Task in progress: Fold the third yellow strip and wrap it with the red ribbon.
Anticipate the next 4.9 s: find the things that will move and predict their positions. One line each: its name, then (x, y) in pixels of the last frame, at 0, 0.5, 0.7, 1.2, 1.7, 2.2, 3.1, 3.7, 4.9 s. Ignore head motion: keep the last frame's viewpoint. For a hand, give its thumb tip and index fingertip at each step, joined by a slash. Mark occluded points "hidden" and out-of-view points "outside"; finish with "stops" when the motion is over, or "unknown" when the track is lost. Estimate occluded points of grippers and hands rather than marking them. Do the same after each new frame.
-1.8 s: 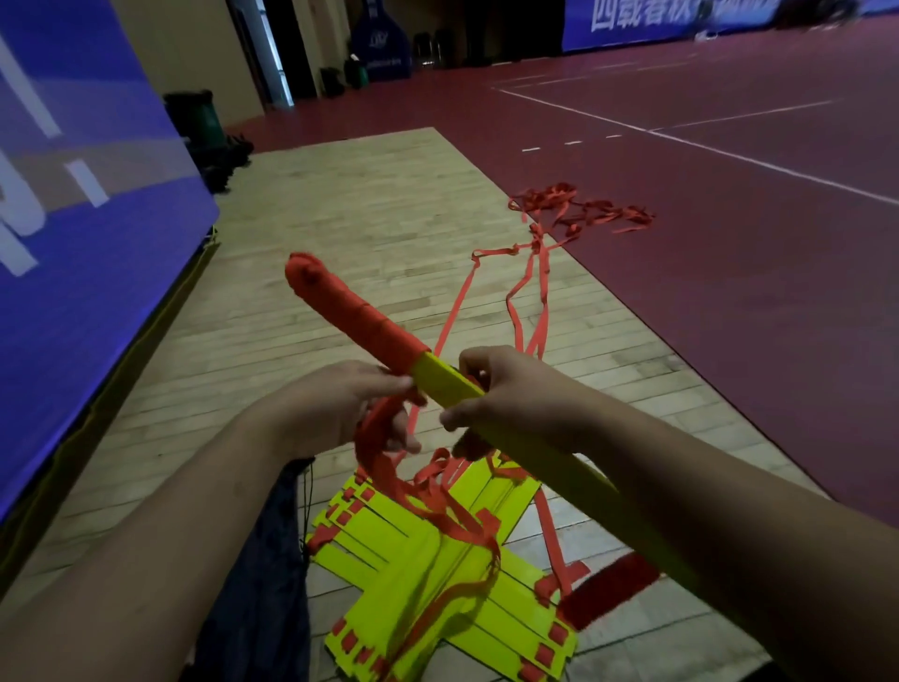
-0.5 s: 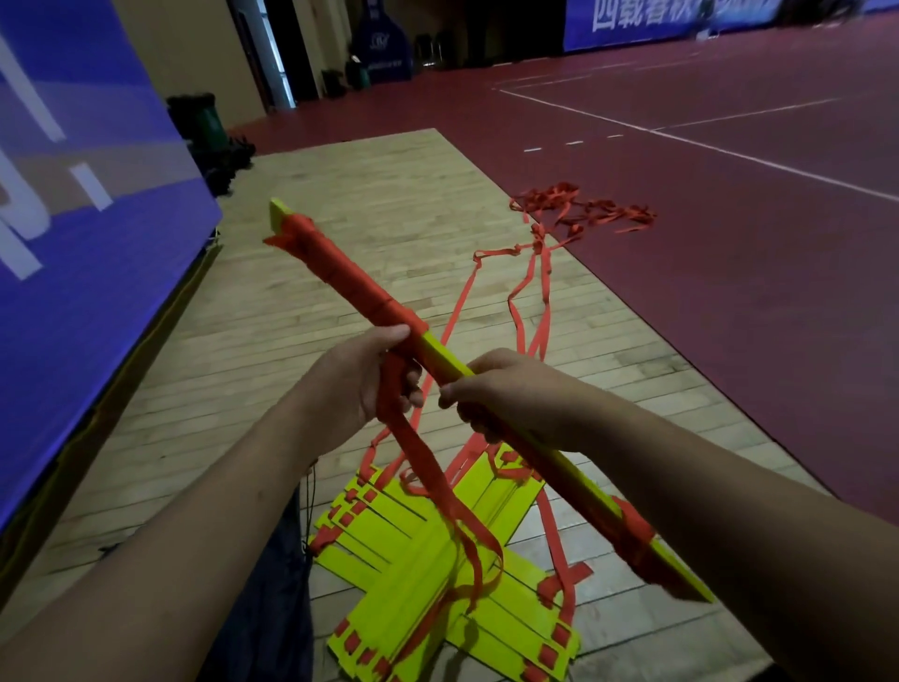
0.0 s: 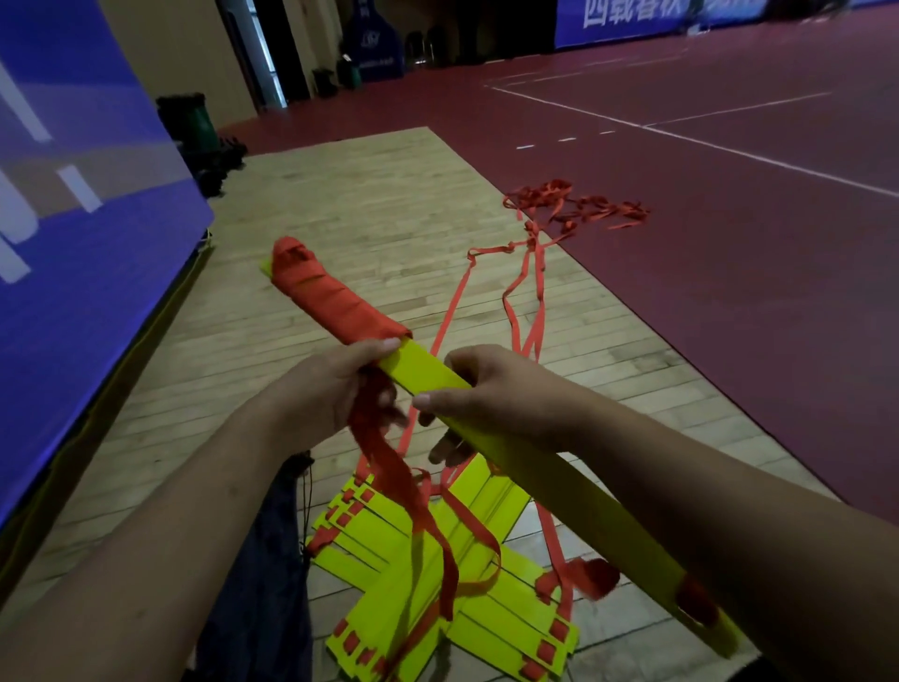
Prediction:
yellow slat bundle wrapped in red ribbon: (442, 387) (405, 372) (430, 384) (390, 372) (392, 368) (388, 360) (380, 354) (386, 352) (357, 344)
left hand: (412, 343)/(415, 377) (387, 343)/(387, 357) (397, 351)/(413, 377) (375, 338)/(387, 340) (404, 337)/(402, 372) (387, 339)/(403, 380) (413, 339)/(416, 382) (413, 348)/(415, 375) (389, 365)/(405, 356)
right hand: (421, 404)/(434, 402) (419, 395)/(437, 402) (431, 395)/(435, 388) (417, 411)/(425, 421) (411, 409)/(438, 399) (426, 405)/(431, 400) (421, 410)/(436, 394) (419, 390)/(436, 386) (415, 415)/(422, 417)

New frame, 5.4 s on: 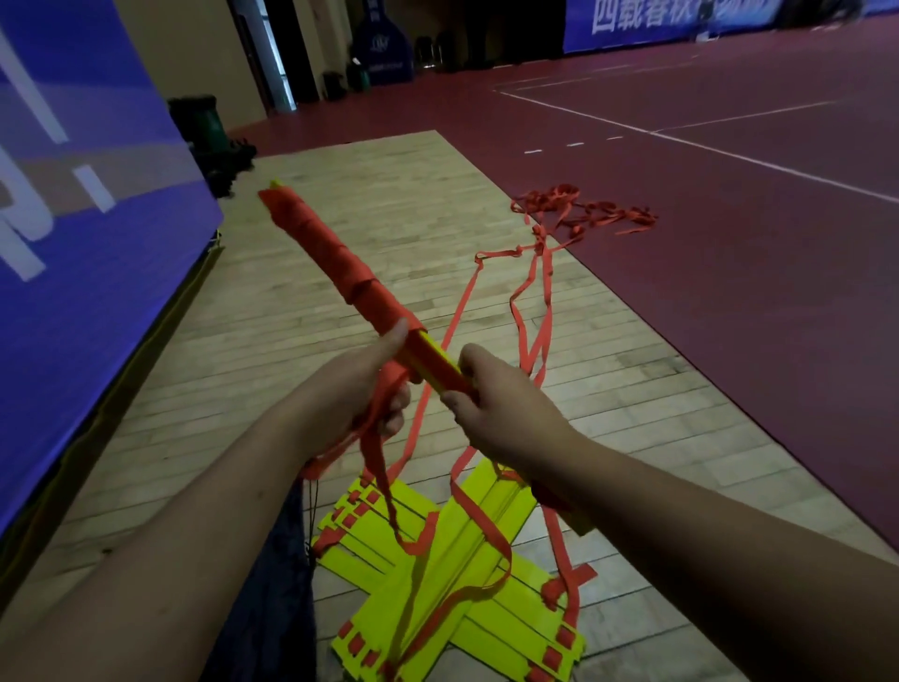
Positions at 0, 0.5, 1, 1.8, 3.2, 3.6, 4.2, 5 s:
yellow slat bundle wrapped in red ribbon: (403, 332) (375, 323) (360, 318) (345, 322) (352, 319) (379, 320) (367, 302) (345, 299)
left hand: (416, 325)/(422, 380) (409, 331)/(417, 362) (411, 327)/(404, 353) (388, 340)/(399, 349) (412, 353)/(416, 369) (405, 346)/(414, 381) (407, 340)/(421, 338) (390, 344)/(416, 348)
right hand: (444, 392)/(456, 388) (411, 404)/(407, 416) (394, 387)/(424, 398) (405, 405)/(422, 413) (409, 408)/(442, 401) (418, 414)/(432, 395) (395, 389)/(383, 416) (409, 396)/(382, 419)

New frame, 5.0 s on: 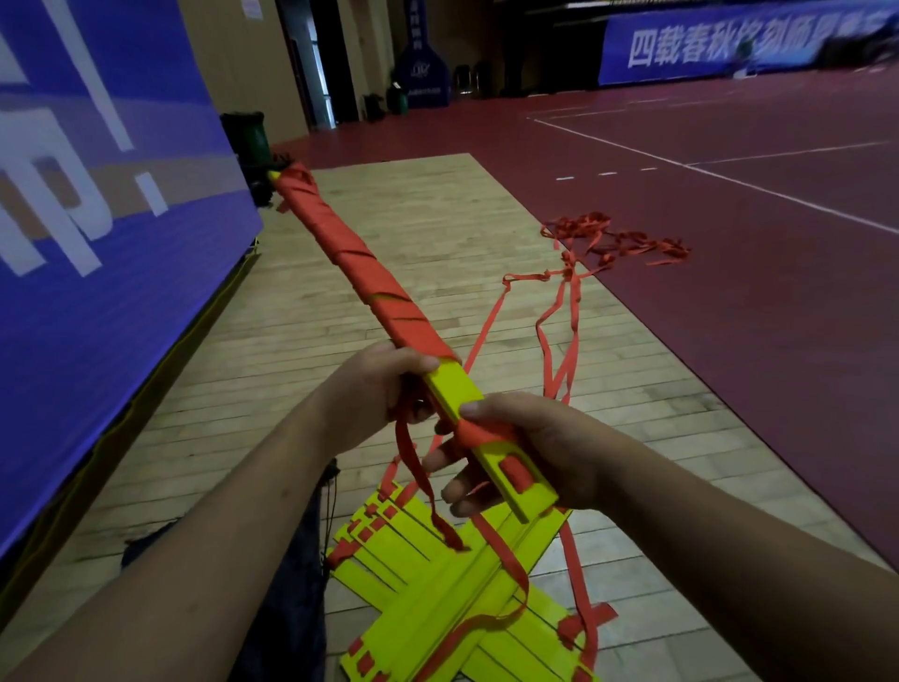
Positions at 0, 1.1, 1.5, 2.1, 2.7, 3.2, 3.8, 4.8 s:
yellow slat bundle wrapped in red ribbon: (398, 318) (438, 327) (404, 320) (416, 320) (398, 313) (391, 311) (411, 340) (419, 339)
left hand: (438, 364)/(459, 369) (466, 370)/(461, 399) (448, 385)/(448, 395) (485, 350)/(475, 384) (474, 390)/(473, 402) (478, 372)/(457, 388) (470, 389)/(464, 401) (455, 380)/(445, 393)
right hand: (457, 418)/(425, 437) (484, 413)/(485, 414) (451, 398)/(472, 390) (476, 413)/(485, 406) (469, 417)/(462, 435) (439, 412)/(464, 404) (464, 416)/(470, 437) (466, 392)/(465, 424)

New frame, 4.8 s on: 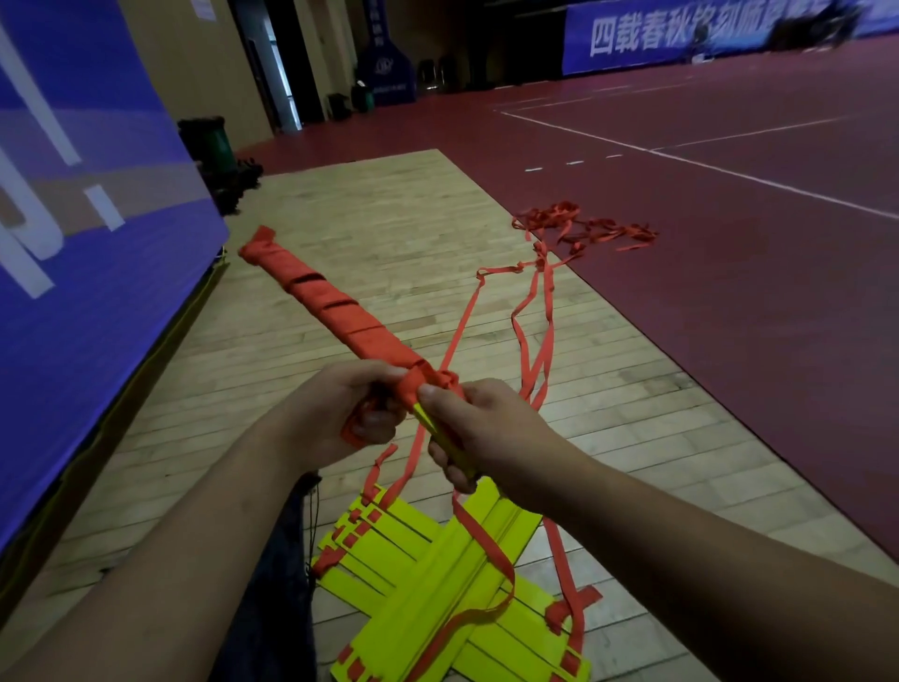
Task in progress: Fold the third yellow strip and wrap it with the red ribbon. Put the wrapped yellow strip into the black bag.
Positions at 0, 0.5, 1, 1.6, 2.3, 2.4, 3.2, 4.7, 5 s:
yellow slat bundle wrapped in red ribbon: (372, 342) (377, 325) (404, 365) (392, 424) (252, 558) (247, 566) (215, 472) (510, 396) (521, 379)
black drawstring bag: (122, 576) (122, 576) (122, 576) (122, 576) outside outside (83, 606) (421, 403) (428, 464)
left hand: (413, 380)/(403, 394) (436, 363)/(430, 388) (445, 427)/(456, 425) (321, 427)/(308, 449) outside outside (116, 510)/(119, 473) (371, 352)/(401, 345) (405, 403)/(413, 384)
right hand: (424, 391)/(425, 424) (413, 441)/(426, 410) (428, 348)/(387, 417) (393, 421)/(386, 440) (257, 566)/(254, 580) (251, 572)/(250, 586) (220, 481)/(217, 501) (525, 456)/(528, 447) (491, 370)/(507, 396)

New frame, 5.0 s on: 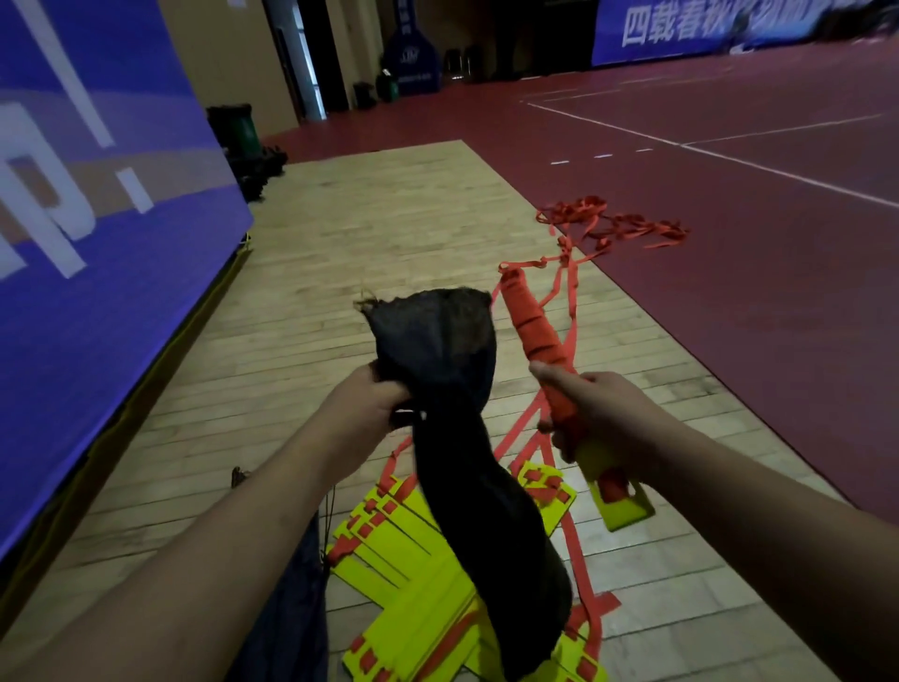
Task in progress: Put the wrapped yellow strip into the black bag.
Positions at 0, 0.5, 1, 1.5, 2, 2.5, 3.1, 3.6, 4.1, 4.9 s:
yellow slat bundle wrapped in red ribbon: (555, 377) (502, 364) (528, 385) (493, 372) (489, 383) (373, 396) (388, 443) (504, 495) hidden hidden
black drawstring bag: (464, 464) (455, 447) (457, 436) (468, 475) (443, 445) (304, 393) (262, 408) (426, 474) (422, 461) (265, 504)
left hand: (433, 397)/(441, 378) (436, 356)/(458, 380) (402, 369)/(415, 375) (450, 408)/(469, 406) (357, 337)/(373, 339) (207, 308)/(232, 305) (262, 342)/(272, 335) (422, 460)/(451, 456) (343, 340)/(362, 342) (278, 512)/(316, 434)
right hand: (524, 366)/(538, 394) (482, 421)/(487, 401) (498, 410)/(508, 411) (458, 394)/(467, 408) (465, 424)/(474, 427) (422, 430)/(421, 460) (426, 458)/(432, 485) (476, 466)/(472, 470) (481, 368)/(479, 381) (319, 361)/(308, 366)

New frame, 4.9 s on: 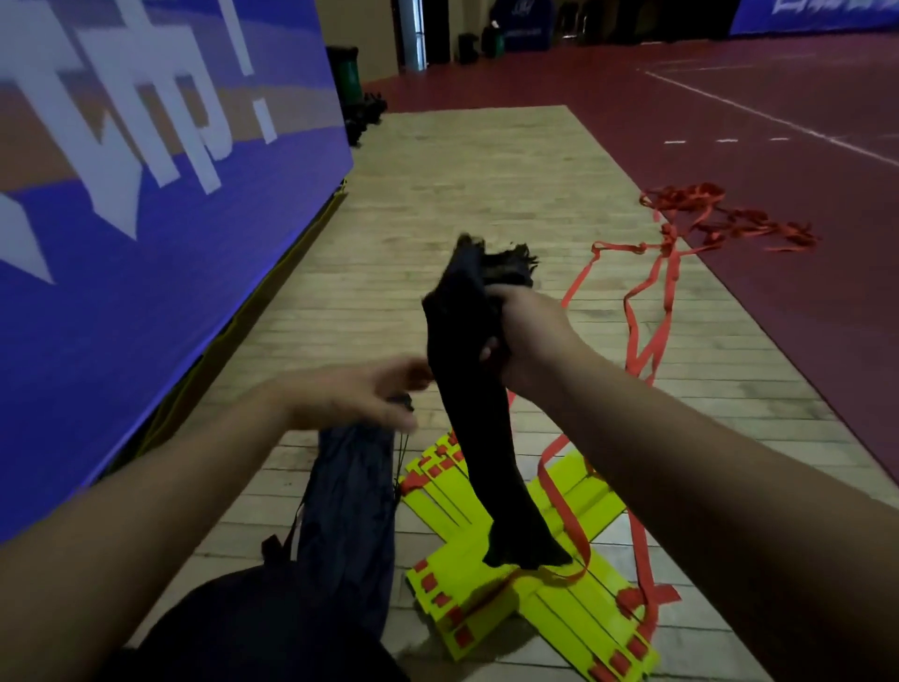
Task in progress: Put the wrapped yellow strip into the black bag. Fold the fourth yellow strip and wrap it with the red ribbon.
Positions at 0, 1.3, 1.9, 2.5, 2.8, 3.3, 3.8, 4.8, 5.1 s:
loose yellow slats with red ribbon: (499, 555) (506, 504) (529, 483) (617, 384) (703, 427) (650, 465) (584, 381) (659, 383) (707, 404)
left hand: (430, 426)/(454, 367) (469, 547)/(450, 520) (492, 507)/(491, 504) (521, 362)/(515, 356) (546, 337)/(557, 347) (529, 384)/(532, 397) (474, 332)/(488, 341) (542, 348)/(531, 354) (557, 428)/(538, 436)
right hand: (475, 298)/(469, 300) (539, 557)/(545, 566) (550, 531)/(542, 546) (579, 421)/(576, 439) (684, 368)/(667, 394) (724, 354)/(724, 357) (659, 472)/(670, 486) (657, 357)/(655, 342) (683, 332)/(657, 328)

